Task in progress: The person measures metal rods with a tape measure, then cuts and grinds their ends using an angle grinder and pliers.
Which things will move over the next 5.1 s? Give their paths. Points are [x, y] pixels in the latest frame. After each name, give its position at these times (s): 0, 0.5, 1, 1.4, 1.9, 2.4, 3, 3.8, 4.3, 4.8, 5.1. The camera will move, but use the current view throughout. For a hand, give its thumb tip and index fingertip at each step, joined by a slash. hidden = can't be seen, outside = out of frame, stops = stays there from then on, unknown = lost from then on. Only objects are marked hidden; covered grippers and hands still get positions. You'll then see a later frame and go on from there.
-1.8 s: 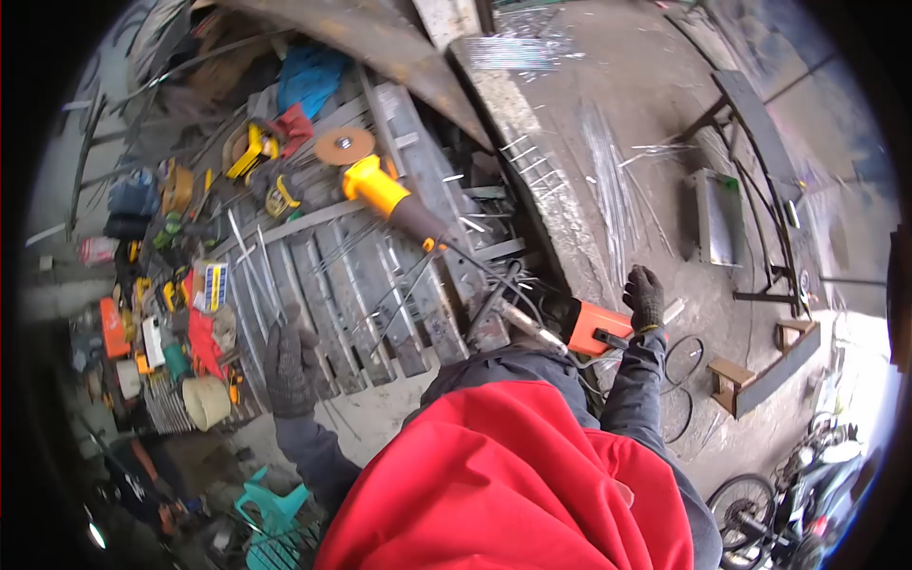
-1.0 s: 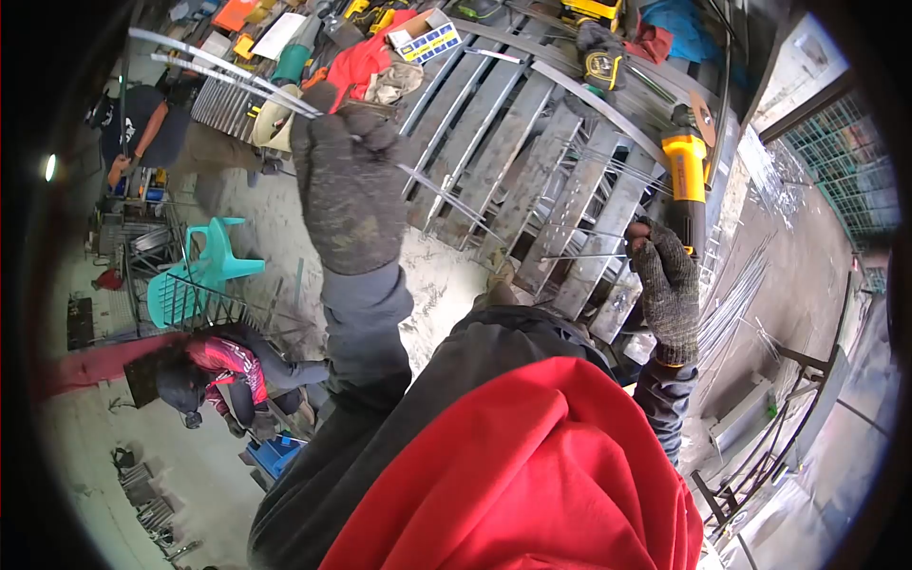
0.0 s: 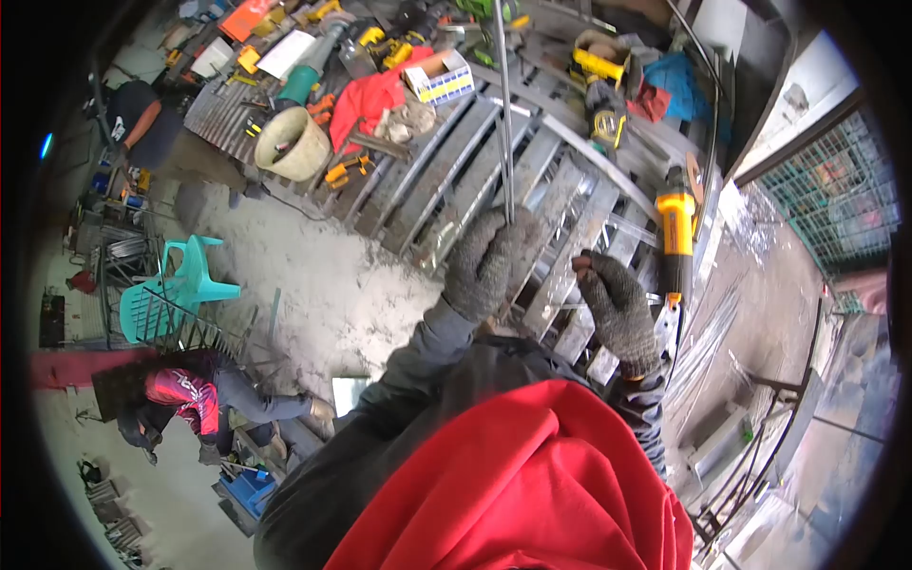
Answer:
pair of long thin metal rods: [507, 157] [507, 148] [525, 143] [526, 147] [555, 135] [579, 204] [566, 233] [465, 252] [432, 352] [403, 313] [400, 281]
left hand: [512, 235]/[522, 217] [502, 230]/[511, 212] [512, 227]/[515, 195] [515, 225]/[518, 201] [520, 253]/[523, 233] [522, 294]/[538, 248] [518, 291]/[534, 257] [515, 293]/[530, 286] [416, 389]/[423, 372] [385, 347]/[394, 337] [385, 307]/[394, 300]
right hand: [586, 275]/[581, 263] [514, 277]/[512, 261] [517, 276]/[520, 271] [516, 280]/[520, 269] [517, 295]/[516, 272] [514, 300]/[513, 277] [526, 298]/[522, 277] [514, 315]/[520, 296] [629, 317]/[632, 293] [628, 238]/[627, 232] [614, 224]/[614, 211]

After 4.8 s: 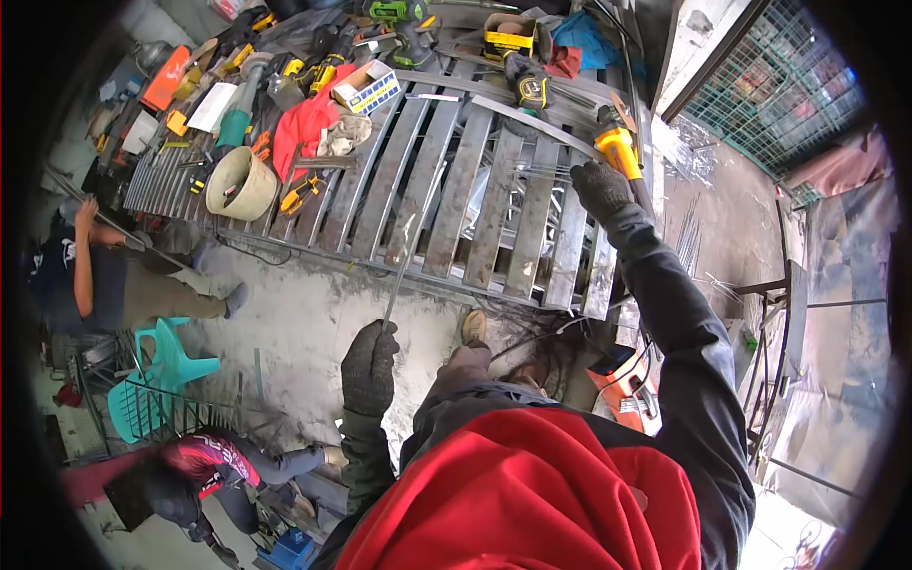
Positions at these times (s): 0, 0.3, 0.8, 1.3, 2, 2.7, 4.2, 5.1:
yellow and black angle grinder: [620, 158] [620, 158] [620, 158] [620, 158] [651, 170] [712, 528] outside outside
pair of long thin metal rods: [392, 302] [380, 274] [395, 223] [440, 211] [415, 221] [497, 338] [663, 421] [714, 503]
bunch of short metal rods: [549, 172] [548, 167] [504, 169] [444, 252] [404, 255] [508, 331] hidden [708, 502]
left hand: [384, 340]/[390, 330] [372, 303]/[378, 295] [412, 245]/[411, 233] [447, 231]/[451, 240] [410, 247]/[414, 244] [504, 353]/[496, 337] [656, 429]/[645, 417] [708, 522]/[696, 515]
right hand: [579, 181]/[577, 177] [563, 172]/[559, 161] [508, 202]/[506, 198] [548, 235]/[558, 225] [642, 202]/[668, 174] [715, 530]/[724, 511] unknown

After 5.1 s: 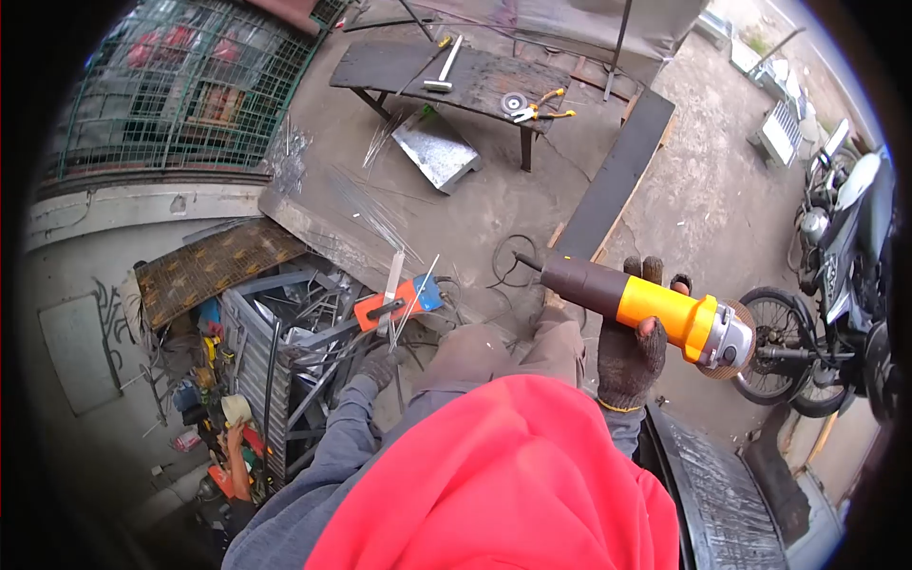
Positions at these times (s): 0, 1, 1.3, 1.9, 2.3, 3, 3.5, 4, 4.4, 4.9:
yellow and black angle grinder: [648, 306] [395, 197] [368, 145] [535, 23] [582, 24] [571, 37] [579, 42] stops
pair of long thin metal rods: [396, 331] [415, 336] [400, 307] [428, 153] [478, 88] [500, 86] [490, 100] [504, 119] [444, 91] [496, 100]
bunch of short metal rods: [390, 339] [406, 347] hidden hidden hidden [490, 81] stops
round grey grinding disc: [514, 103] [514, 103] [514, 103] [514, 103] [514, 103] [514, 103] [514, 103] [516, 106] [466, 81] [468, 82]
left hand: [401, 352]/[397, 356] [407, 351]/[419, 358] [395, 316]/[408, 328] [419, 147]/[417, 154] [482, 59]/[474, 68] [502, 70]/[489, 68] [500, 92]/[488, 93] [515, 108]/[501, 113] [461, 81]/[443, 87] [503, 96]/[488, 94]
right hand: [650, 326]/[677, 281] [407, 168]/[409, 149] [394, 139]/[405, 120] [539, 30]/[547, 34] [580, 33]/[582, 42] [578, 33]/[573, 38] [587, 38]/[574, 41] stops

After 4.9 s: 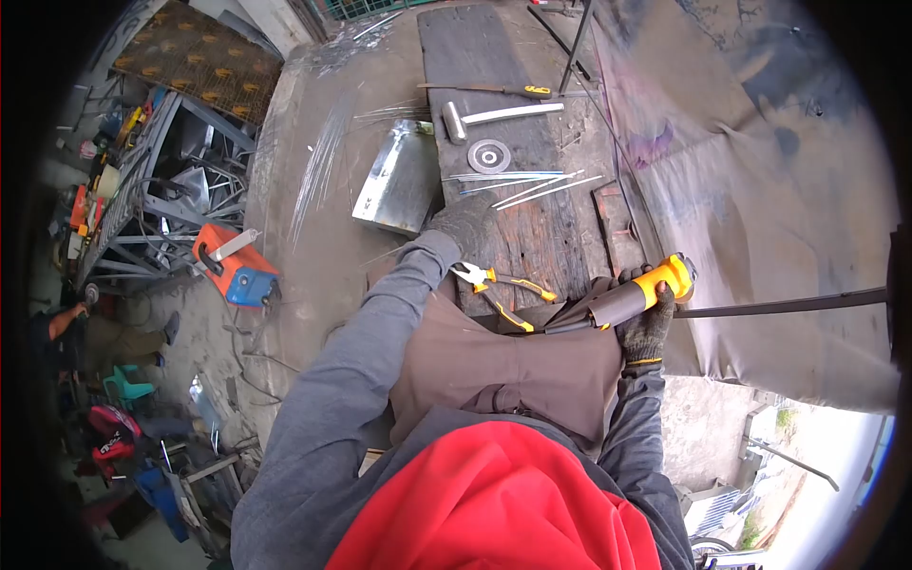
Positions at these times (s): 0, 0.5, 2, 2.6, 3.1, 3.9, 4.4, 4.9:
yellow and black angle grinder: [648, 289] [647, 290] [654, 303] [693, 273] [639, 276] [590, 299] [591, 303] [565, 305]
pair of long thin metal rods: [492, 208] [504, 222] [506, 239] stops
yellow and black handled pliers: [493, 286] [493, 286] [515, 268] [514, 267] [512, 269] [504, 273] [511, 272] [503, 267]
left hand: [488, 215]/[482, 194] [509, 226]/[512, 221] [509, 291]/[514, 264] [507, 292]/[512, 269] [503, 311]/[503, 280] [506, 311]/[505, 280] [503, 311]/[499, 277] [498, 297]/[499, 268]
right hand: [665, 286]/[648, 270] [667, 284]/[646, 271] [671, 298]/[651, 281] [661, 276]/[683, 265] [613, 300]/[623, 296] [584, 305]/[604, 292] [587, 312]/[604, 298] [589, 225]/[590, 217]

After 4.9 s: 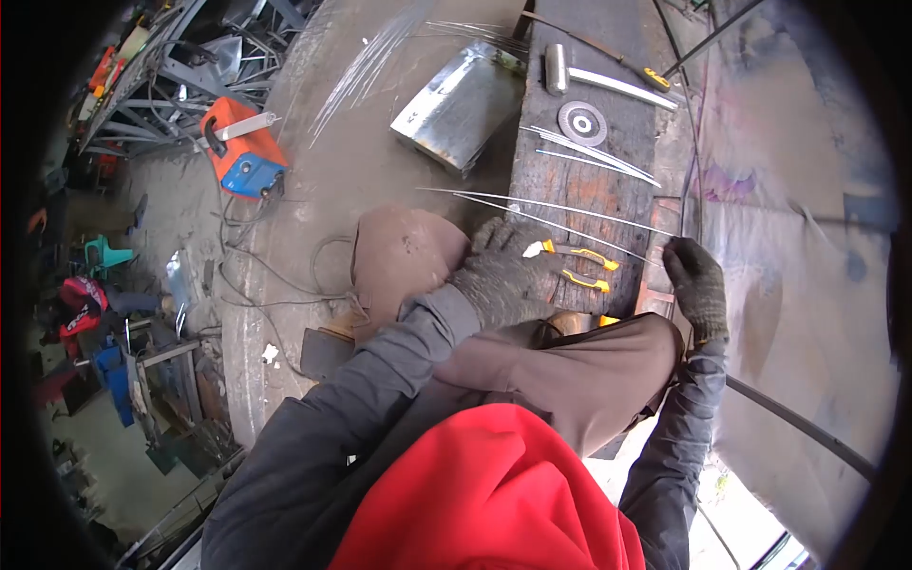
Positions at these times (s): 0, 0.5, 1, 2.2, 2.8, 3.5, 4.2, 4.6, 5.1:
left hand: [545, 296]/[559, 263] [450, 181]/[449, 174] [404, 189]/[403, 183] [428, 186]/[432, 180] [430, 186]/[432, 179] [427, 191]/[425, 183] stops
right hand: [667, 255]/[669, 245] [626, 253]/[623, 244] [621, 252]/[624, 241] [617, 239]/[619, 227] [620, 233]/[621, 218] stops

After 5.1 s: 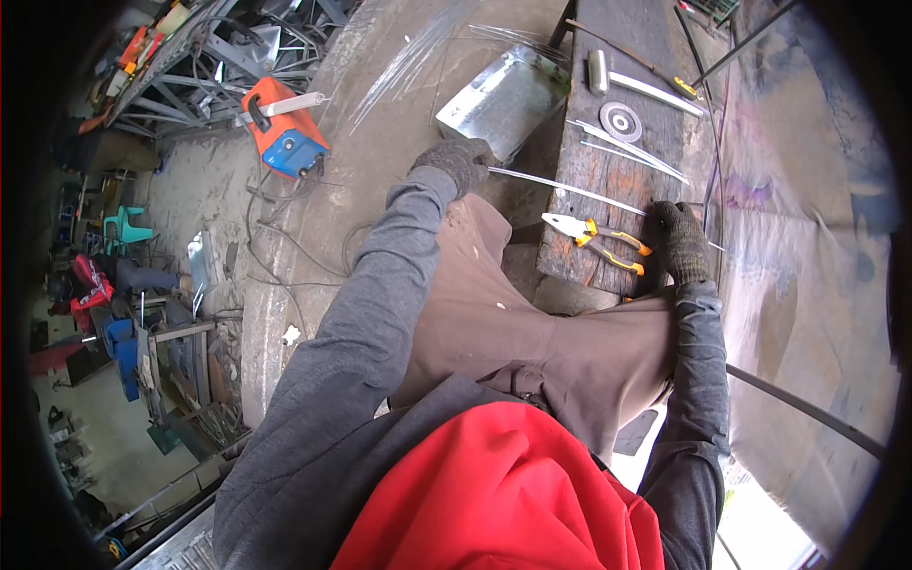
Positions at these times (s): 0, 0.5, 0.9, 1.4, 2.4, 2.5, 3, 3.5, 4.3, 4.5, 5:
yellow and black angle grinder: hidden hidden [622, 304] [622, 304] [622, 304] [622, 304] [622, 304] [622, 304] [641, 298] [660, 302] [756, 364]
pair of long thin metal rods: [596, 197] [596, 197] [608, 201] [587, 196] [594, 193] [598, 195] [611, 200] [640, 213] [656, 221] [656, 221] [643, 214]
left hand: [484, 173]/[483, 163] [484, 173]/[483, 163] [595, 221]/[597, 197] [601, 206]/[607, 196] [617, 208]/[619, 200] [626, 209]/[629, 201] [639, 209]/[640, 202] [630, 212]/[632, 205] stops
right hand: [659, 223]/[655, 209] [658, 224]/[654, 209] [653, 220]/[652, 210] [649, 221]/[649, 209] [655, 223]/[652, 210] [655, 224]/[655, 211] [660, 226]/[658, 210] [738, 295]/[733, 292] [624, 311]/[636, 309] [638, 309]/[640, 312] [726, 350]/[725, 351]

